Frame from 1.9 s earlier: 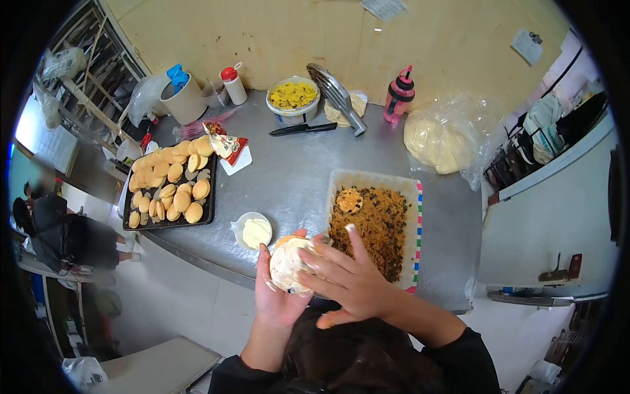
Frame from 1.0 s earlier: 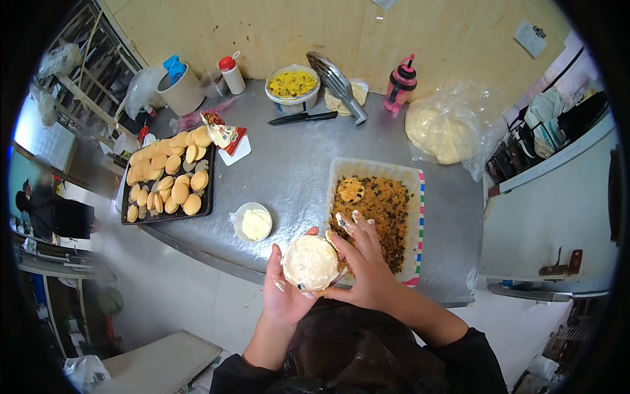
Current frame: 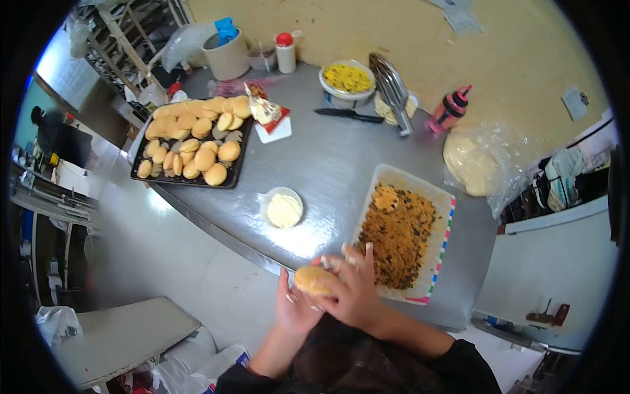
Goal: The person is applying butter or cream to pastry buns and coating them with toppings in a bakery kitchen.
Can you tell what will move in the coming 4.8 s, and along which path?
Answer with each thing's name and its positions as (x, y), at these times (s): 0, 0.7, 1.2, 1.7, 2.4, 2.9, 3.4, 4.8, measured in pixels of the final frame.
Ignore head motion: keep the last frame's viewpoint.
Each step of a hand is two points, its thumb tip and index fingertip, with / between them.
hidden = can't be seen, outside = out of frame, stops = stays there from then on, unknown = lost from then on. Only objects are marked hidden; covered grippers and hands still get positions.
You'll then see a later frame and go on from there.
round cream-coated sandwich bun: (314, 281) (231, 295) (242, 276) (305, 262) (356, 263) (354, 269) (359, 275) (367, 269)
left hand: (284, 270)/(319, 261) (208, 291)/(224, 274) (218, 264)/(240, 248) (278, 243)/(312, 225) (331, 238)/(365, 224) (332, 242)/(365, 227) (342, 246)/(374, 236) (339, 241)/(374, 248)
right hand: (317, 299)/(322, 281) (285, 229)/(276, 218) (267, 221)/(266, 218) (311, 331)/(300, 285) (341, 324)/(354, 271) (356, 329)/(360, 279) (360, 328)/(368, 277) (375, 338)/(369, 304)

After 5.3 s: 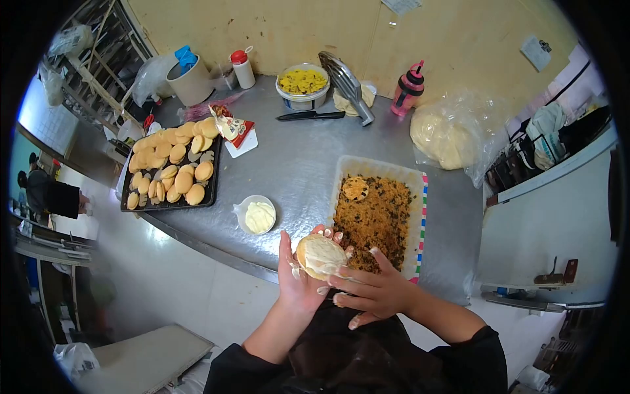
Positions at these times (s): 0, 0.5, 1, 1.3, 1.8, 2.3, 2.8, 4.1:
left hand: (283, 233)/(324, 228) (287, 234)/(330, 228) (292, 233)/(336, 232) (286, 234)/(335, 229) (290, 233)/(336, 227) (295, 231)/(330, 221) (300, 233)/(332, 225) (298, 232)/(339, 229)
right hand: (346, 326)/(330, 294) (340, 323)/(325, 281) (327, 322)/(319, 278) (311, 317)/(308, 266) (330, 322)/(317, 282) (332, 313)/(331, 268) (344, 284)/(336, 267) (357, 260)/(356, 245)

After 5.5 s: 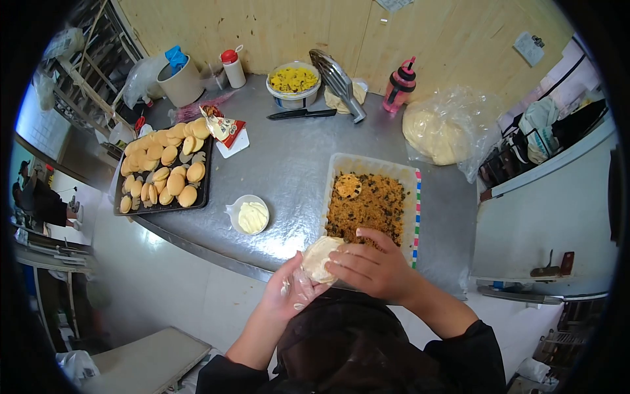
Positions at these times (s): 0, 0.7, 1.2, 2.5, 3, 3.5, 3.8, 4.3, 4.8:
round cream-coated sandwich bun: (323, 260) (322, 274) (338, 285) (345, 259) (357, 250) (330, 262) (332, 262) (310, 269) (233, 305)
left hand: (295, 252)/(324, 249) (320, 277)/(319, 256) (333, 288)/(334, 266) (335, 259)/(340, 244) (328, 247)/(341, 236) (302, 236)/(334, 227) (310, 237)/(333, 232) (281, 247)/(308, 240) (210, 300)/(222, 289)
right hand: (343, 280)/(333, 263) (355, 318)/(337, 266) (373, 302)/(355, 257) (373, 300)/(377, 252) (370, 261)/(370, 242) (350, 303)/(348, 282) (340, 313)/(337, 272) (338, 279)/(335, 244) (256, 243)/(250, 232)

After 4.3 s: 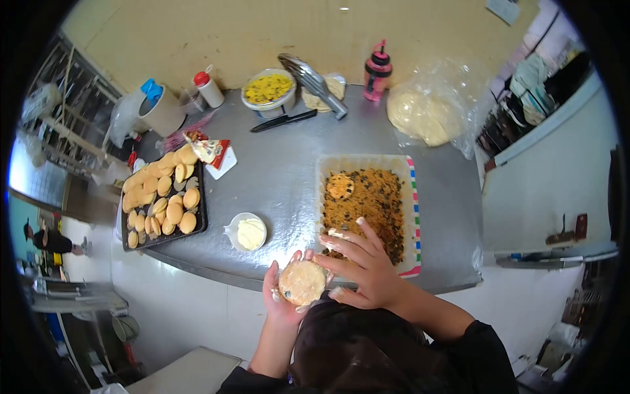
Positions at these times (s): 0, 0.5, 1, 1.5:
round cream-coated sandwich bun: (302, 283) (242, 323) (242, 299) (245, 284)
left hand: (271, 265)/(296, 254) (220, 321)/(229, 309) (217, 293)/(229, 277) (219, 272)/(237, 258)
right hand: (325, 294)/(315, 260) (257, 259)/(249, 249) (246, 336)/(220, 310) (284, 333)/(254, 307)

